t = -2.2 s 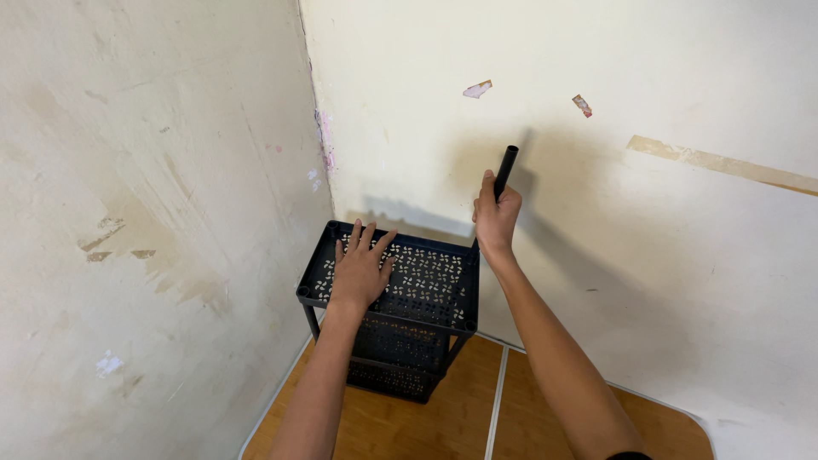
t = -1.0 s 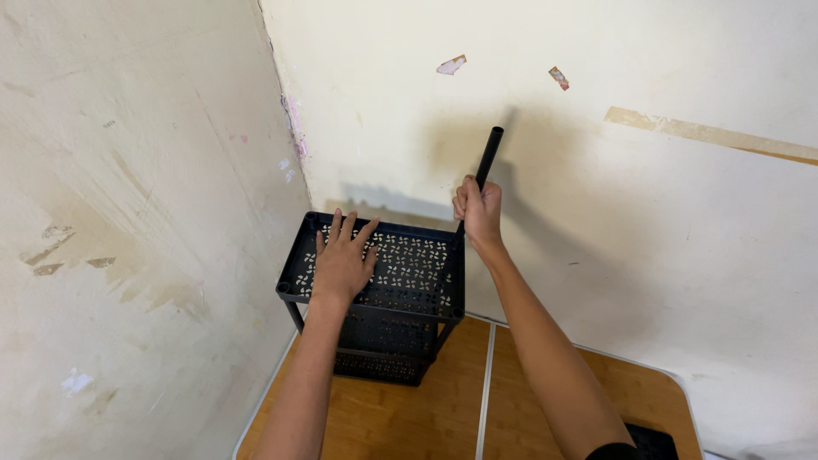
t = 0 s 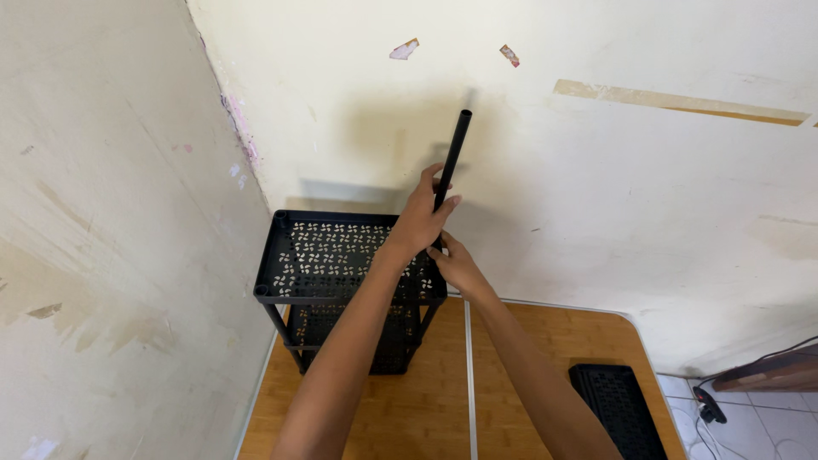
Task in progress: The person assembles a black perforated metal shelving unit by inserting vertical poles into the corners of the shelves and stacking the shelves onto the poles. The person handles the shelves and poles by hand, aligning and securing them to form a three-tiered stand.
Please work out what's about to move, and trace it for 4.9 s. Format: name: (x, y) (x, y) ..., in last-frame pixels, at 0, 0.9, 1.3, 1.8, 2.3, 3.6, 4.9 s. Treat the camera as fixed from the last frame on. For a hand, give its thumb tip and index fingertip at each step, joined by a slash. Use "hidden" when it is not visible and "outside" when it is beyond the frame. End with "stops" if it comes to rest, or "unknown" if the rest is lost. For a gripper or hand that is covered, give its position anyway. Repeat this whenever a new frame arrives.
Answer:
black perforated shelving unit: (353, 286) (391, 322) (349, 323) (372, 302) (371, 295) (373, 294) (371, 265)
black pole: (450, 169) (408, 162) (314, 159) (280, 165) (275, 177) (278, 174) (285, 207)
left hand: (455, 198)/(441, 170) (427, 161)/(410, 191) (326, 152)/(332, 179) (294, 151)/(298, 184) (286, 160)/(290, 198) (294, 169)/(296, 200) (294, 196)/(305, 236)
right hand: (427, 248)/(432, 228) (420, 233)/(411, 224) (370, 226)/(382, 201) (356, 204)/(361, 194) (361, 216)/(357, 184) (377, 250)/(375, 187) (396, 240)/(397, 213)

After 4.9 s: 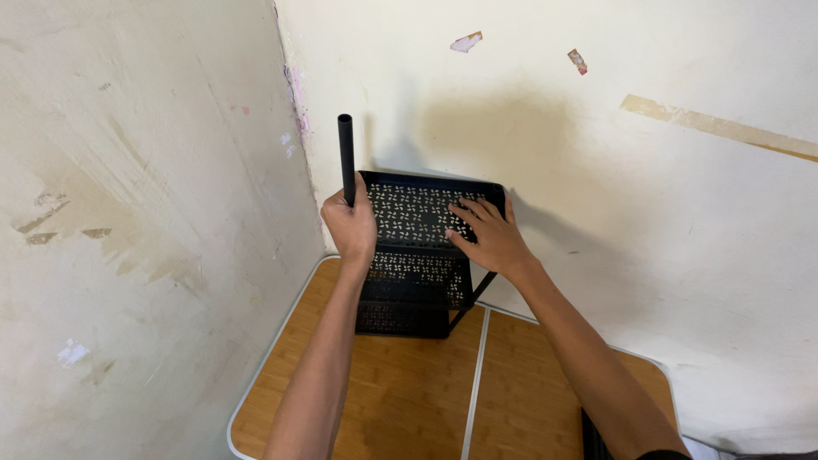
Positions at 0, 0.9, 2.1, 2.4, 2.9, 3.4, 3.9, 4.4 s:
left hand: (358, 174)/(363, 214) (361, 185)/(360, 226) (358, 159)/(360, 181) (337, 114)/(349, 137) (328, 116)/(339, 159) (336, 148)/(352, 186) (340, 176)/(353, 204) (333, 175)/(349, 206)

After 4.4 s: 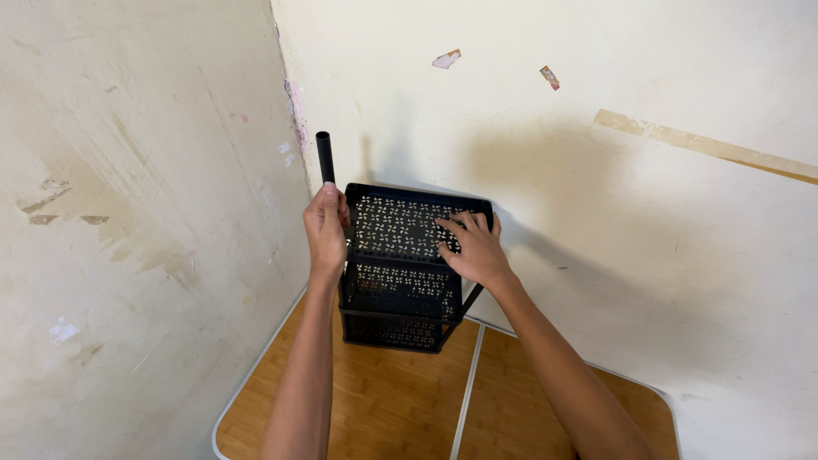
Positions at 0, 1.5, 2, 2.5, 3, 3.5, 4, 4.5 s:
black perforated shelving unit: (406, 266) (403, 267) (402, 268) (405, 270) (398, 265) (394, 264) (391, 268) (385, 269)
left hand: (326, 184)/(341, 213) (341, 211)/(345, 234) (348, 207)/(341, 242) (341, 204)/(343, 240) (338, 207)/(337, 242) (343, 209)/(334, 241) (333, 218)/(336, 238) (334, 206)/(339, 229)
right hand: (441, 248)/(439, 222) (446, 243)/(440, 227) (448, 242)/(441, 227) (447, 241)/(441, 228) (450, 238)/(445, 229) (454, 236)/(449, 227) (443, 242)/(447, 233) (437, 273)/(431, 236)

